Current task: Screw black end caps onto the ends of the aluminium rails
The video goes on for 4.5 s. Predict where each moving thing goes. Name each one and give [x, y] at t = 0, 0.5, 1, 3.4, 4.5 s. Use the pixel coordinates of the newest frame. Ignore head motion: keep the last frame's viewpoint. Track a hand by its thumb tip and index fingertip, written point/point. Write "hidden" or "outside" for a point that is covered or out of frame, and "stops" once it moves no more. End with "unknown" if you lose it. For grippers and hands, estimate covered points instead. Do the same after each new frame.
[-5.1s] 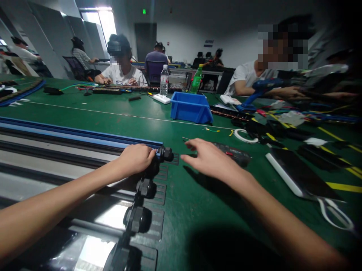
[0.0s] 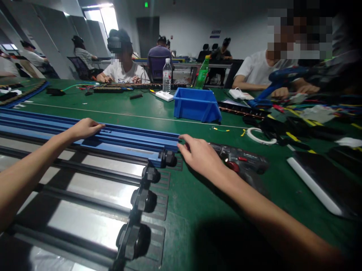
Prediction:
blue aluminium rail: [90, 129] [92, 128] [92, 128] [78, 130] [74, 136]
blue aluminium rail with end cap: [84, 143] [86, 142] [82, 142] [65, 146] [65, 146]
left hand: [105, 128]/[97, 133] [104, 125]/[97, 132] [104, 125]/[98, 132] [97, 129]/[91, 134] [95, 143]/[98, 142]
right hand: [178, 147]/[177, 141] [166, 168]/[167, 147] [161, 169]/[160, 149] outside/[102, 251] outside

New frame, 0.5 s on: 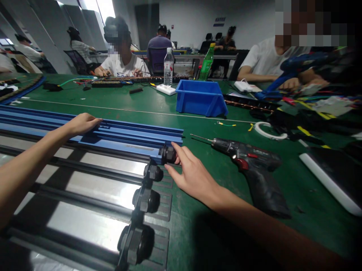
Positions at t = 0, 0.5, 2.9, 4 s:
blue aluminium rail: [90, 124] [91, 124] [76, 127] [71, 133]
blue aluminium rail with end cap: [84, 139] [80, 139] [63, 144] [63, 144]
left hand: [103, 121]/[96, 129] [103, 121]/[97, 128] [96, 125]/[89, 130] [94, 140]/[97, 138]
right hand: [169, 165]/[170, 143] [164, 167]/[162, 146] outside/[100, 262] outside

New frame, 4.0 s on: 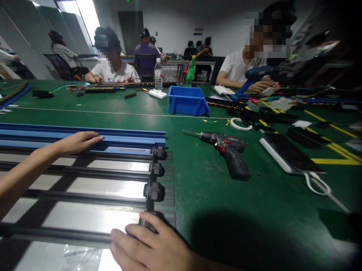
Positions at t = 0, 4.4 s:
blue aluminium rail: [82, 135] [137, 137]
left hand: [103, 140]/[103, 140] [127, 145]/[129, 137]
right hand: [123, 270]/[112, 248] [267, 177]/[266, 170]

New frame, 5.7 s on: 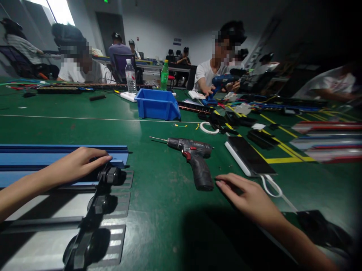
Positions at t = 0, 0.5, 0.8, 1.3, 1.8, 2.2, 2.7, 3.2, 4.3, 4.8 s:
black end cap: [317, 224] [234, 193] [194, 178] [138, 157] [131, 156] [128, 156] [128, 157] [127, 156] [130, 157] hidden

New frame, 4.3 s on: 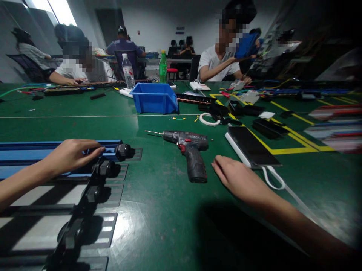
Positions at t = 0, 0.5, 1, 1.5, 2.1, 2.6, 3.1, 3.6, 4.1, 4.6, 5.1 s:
black and red cordless drill: [190, 143] [190, 143] [190, 143] [190, 143] [190, 143] [191, 141] [193, 145] [210, 116] [208, 129] [192, 144] [192, 145]
black end cap: [124, 151] hidden hidden hidden [134, 150] [123, 146] [121, 146] [123, 142] [121, 143] [125, 144] [125, 144]
left hand: [103, 153]/[102, 150] [131, 145]/[135, 137] [135, 158]/[141, 154] [138, 158]/[138, 158] [132, 156]/[138, 156] [125, 142]/[126, 142] [125, 140]/[125, 142] [124, 137]/[124, 137] [121, 132]/[121, 135] [123, 136]/[124, 138] [125, 138]/[125, 140]
right hand: [214, 165]/[216, 171] [154, 142]/[148, 133] [144, 149]/[140, 144] [140, 155]/[136, 149] [139, 159]/[134, 153] [181, 139]/[197, 148] [186, 154]/[194, 163] [205, 128]/[199, 128] [209, 128]/[190, 133] [189, 139]/[180, 152] [187, 140]/[181, 155]

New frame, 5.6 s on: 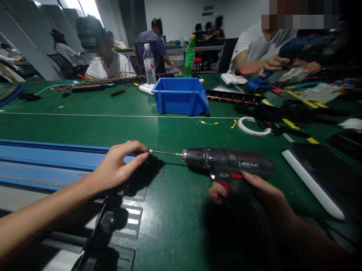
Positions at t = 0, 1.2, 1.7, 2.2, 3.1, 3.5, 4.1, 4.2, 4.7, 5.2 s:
black and red cordless drill: [233, 166] [232, 166] [233, 166] [231, 167] [210, 154] [210, 154] [211, 156] [211, 156] [210, 157] [207, 155]
left hand: [146, 156]/[148, 156] [145, 153]/[145, 154] [146, 154]/[146, 157] [146, 152]/[149, 154] [140, 169]/[132, 171] [138, 169]/[133, 168] [138, 169]/[135, 168] [138, 169]/[135, 168] [138, 170]/[134, 169] [137, 170]/[131, 176]
right hand: [239, 169]/[225, 190] [237, 167]/[229, 195] [234, 170]/[229, 195] [238, 173]/[226, 196] [213, 160]/[205, 172] [216, 159]/[207, 175] [217, 161]/[210, 175] [216, 162]/[208, 175] [216, 162]/[209, 176] [210, 161]/[205, 175]

